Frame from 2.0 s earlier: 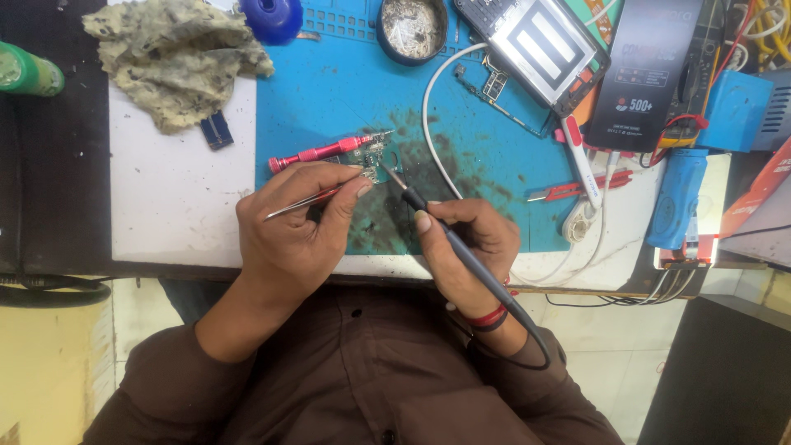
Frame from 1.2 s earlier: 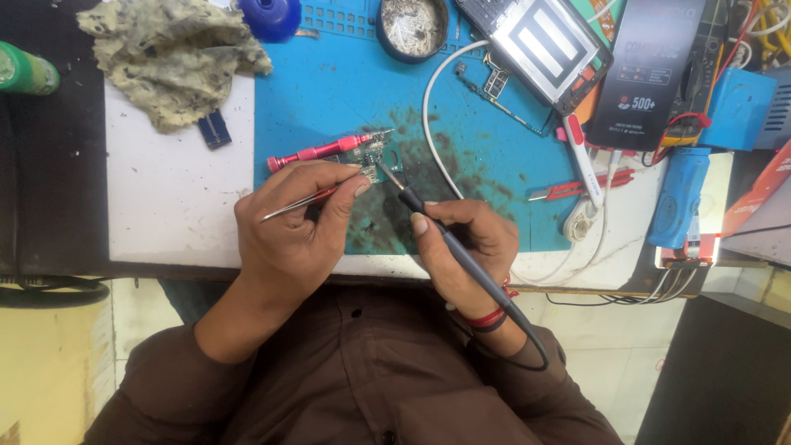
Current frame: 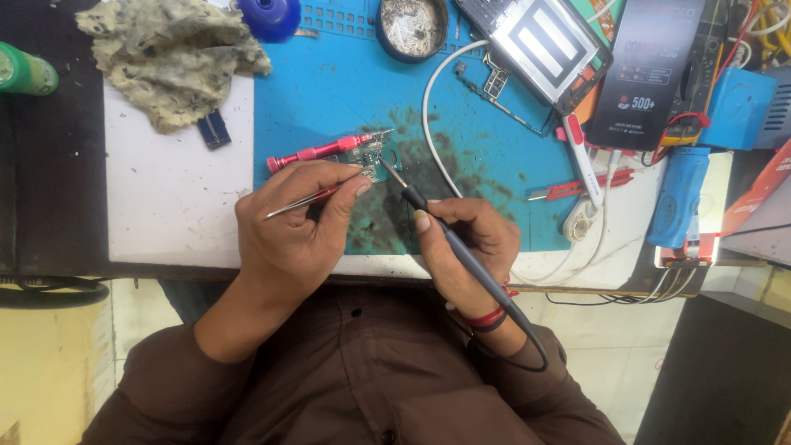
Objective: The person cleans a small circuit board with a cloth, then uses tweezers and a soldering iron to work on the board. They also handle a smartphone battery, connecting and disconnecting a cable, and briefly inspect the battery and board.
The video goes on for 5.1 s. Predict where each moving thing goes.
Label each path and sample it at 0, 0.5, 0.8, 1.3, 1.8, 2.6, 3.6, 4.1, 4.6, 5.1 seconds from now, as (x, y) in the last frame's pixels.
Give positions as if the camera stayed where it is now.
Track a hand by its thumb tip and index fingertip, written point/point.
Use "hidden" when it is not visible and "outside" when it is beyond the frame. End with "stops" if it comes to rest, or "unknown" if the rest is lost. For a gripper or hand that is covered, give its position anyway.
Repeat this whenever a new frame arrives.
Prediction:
soldering iron: (459, 246) (460, 248) (456, 247) (476, 253) (464, 259) (466, 260) hidden hidden hidden hidden
red tweezers: (315, 198) (315, 198) (315, 198) (323, 205) (327, 203) (327, 205) (200, 414) (239, 391) (244, 338) (269, 61)
left hand: (362, 180)/(353, 169) (362, 180)/(353, 169) (362, 180)/(353, 170) (372, 188)/(362, 176) (373, 191)/(363, 178) (373, 190)/(363, 179) (249, 378)/(251, 364) (300, 376)/(290, 363) (287, 332)/(294, 334) (279, 91)/(235, 53)
right hand: (426, 217)/(434, 210) (424, 217)/(434, 210) (423, 216)/(432, 210) (441, 221)/(449, 206) (433, 225)/(445, 219) (431, 224)/(442, 217) unknown

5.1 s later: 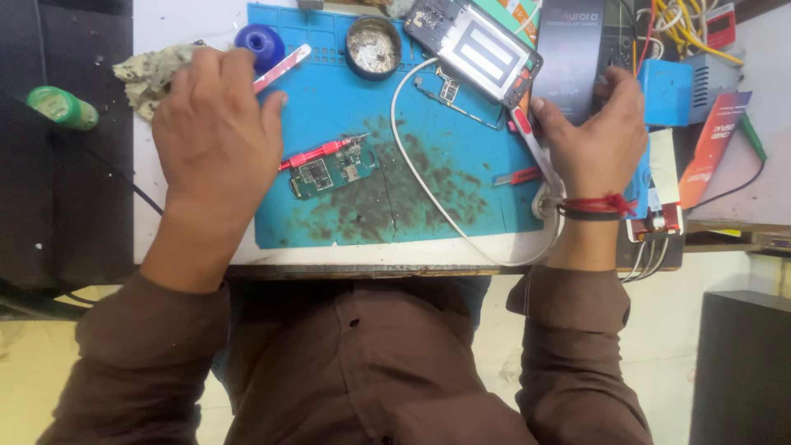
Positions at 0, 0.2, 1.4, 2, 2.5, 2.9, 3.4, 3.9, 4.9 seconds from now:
black smartphone with printed screen film: (569, 59) (567, 60) (358, 197) (360, 209) (360, 207) (360, 205) (360, 205) (361, 204) (365, 214)
white charging cable: (445, 216) (445, 216) (413, 193) (408, 188) (409, 188) (409, 188) (409, 188) (409, 187) (400, 187)
left hand: (283, 96)/(250, 68) (303, 139)/(266, 103) (359, 170)/(360, 156) (359, 185)/(362, 175) (362, 183)/(364, 172) (362, 181)/(364, 169) (363, 179)/(363, 170) (361, 177)/(363, 169) (363, 188)/(366, 182)
right hand: (543, 110)/(606, 77) (552, 92)/(597, 70) (405, 229)/(404, 207) (398, 209)/(391, 209) (399, 208)/(391, 208) (400, 205)/(392, 207) (401, 204)/(392, 206) (400, 204)/(392, 206) (399, 216)/(393, 212)

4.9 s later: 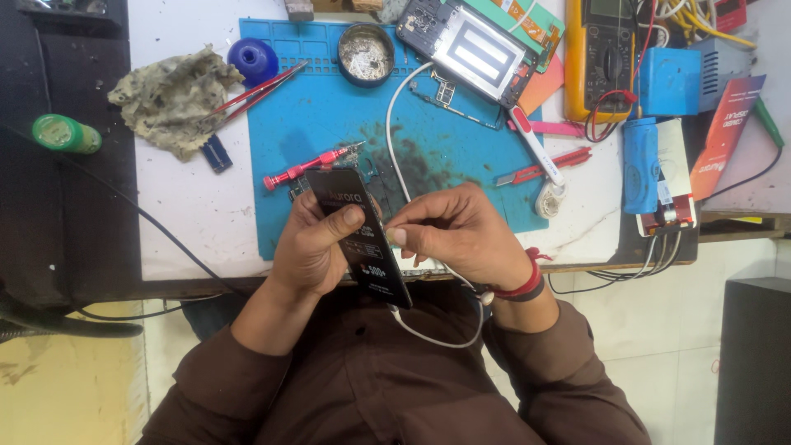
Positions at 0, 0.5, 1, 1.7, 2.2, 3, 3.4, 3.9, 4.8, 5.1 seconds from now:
black smartphone with printed screen film: (360, 237) (358, 239) (356, 239) (355, 239) (354, 239) (354, 237) (355, 236) (356, 227) (384, 189) (381, 190)
white charging cable: (407, 195) (404, 196) (404, 195) (402, 195) (402, 196) (404, 194) (406, 193) (407, 183) (438, 244) (435, 247)
left hand: (357, 211)/(360, 204) (356, 212)/(358, 207) (354, 212)/(357, 206) (353, 212)/(358, 207) (352, 212)/(356, 206) (353, 211)/(356, 206) (353, 210)/(357, 205) (352, 199)/(359, 195) (374, 155)/(387, 154) (372, 156)/(384, 156)
right hand: (395, 237)/(390, 233) (394, 238)/(389, 234) (393, 239)/(388, 235) (392, 237)/(388, 235) (393, 238)/(387, 234) (392, 237)/(388, 234) (392, 233)/(385, 231) (392, 224)/(386, 224) (416, 187)/(408, 189) (414, 187)/(406, 189)

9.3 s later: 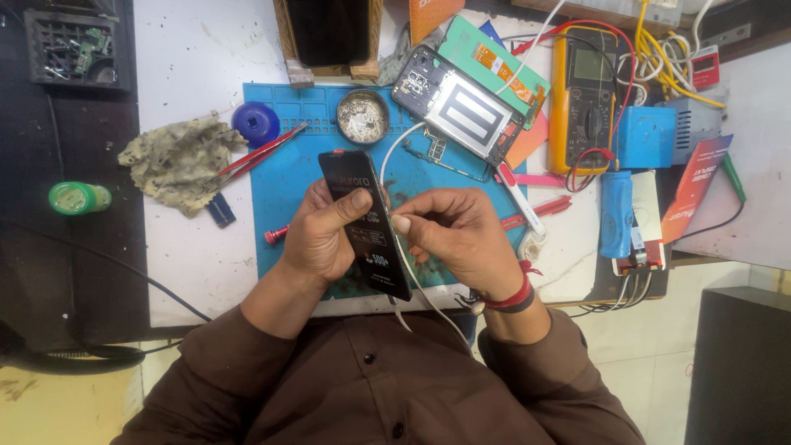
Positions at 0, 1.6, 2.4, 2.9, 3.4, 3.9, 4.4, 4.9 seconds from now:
white charging cable: (418, 286) (418, 285) (418, 284) (418, 284) (418, 285) (417, 284) (426, 299) (432, 305)
right hand: (402, 222)/(397, 221) (401, 220)/(396, 220) (401, 220)/(396, 220) (401, 220)/(396, 220) (401, 220)/(396, 220) (401, 221)/(395, 220) (396, 229)/(391, 213) (400, 242)/(393, 228)

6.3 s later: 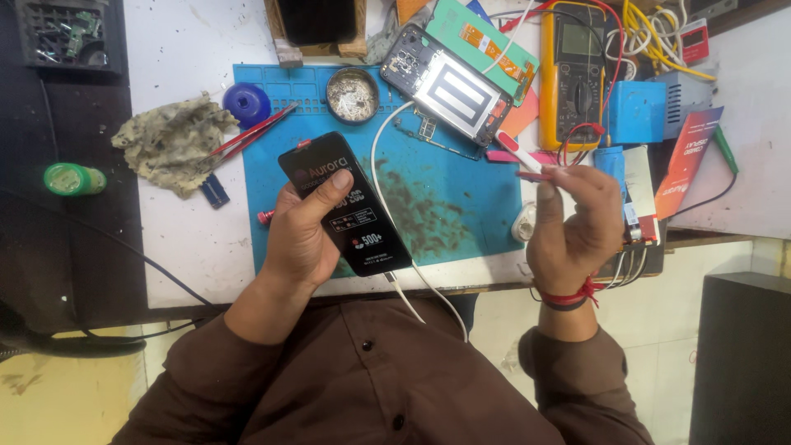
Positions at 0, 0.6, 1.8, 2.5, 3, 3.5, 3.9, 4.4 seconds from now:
black smartphone with printed screen film: (345, 205) (349, 210) (356, 214) (355, 214) (357, 215) (359, 216) (358, 213) (365, 222)
red utility knife: (546, 178) (471, 212) (470, 232) (473, 243) (472, 242) (473, 243) (504, 205) (538, 132)
white charging cable: (424, 279) (425, 278) (414, 257) (413, 260) (414, 262) (408, 301) (424, 271) (389, 204)
left hand: (343, 175)/(338, 164) (344, 183)/(343, 169) (354, 190)/(354, 180) (356, 190)/(359, 180) (355, 189)/(357, 180) (355, 190)/(358, 180) (356, 189)/(356, 177) (376, 220)/(371, 194)
right hand: (544, 183)/(551, 174) (481, 190)/(492, 156) (413, 219)/(411, 200) (407, 219)/(406, 205) (412, 222)/(411, 205) (411, 222)/(410, 205) (468, 175)/(456, 161) (402, 251)/(400, 229)

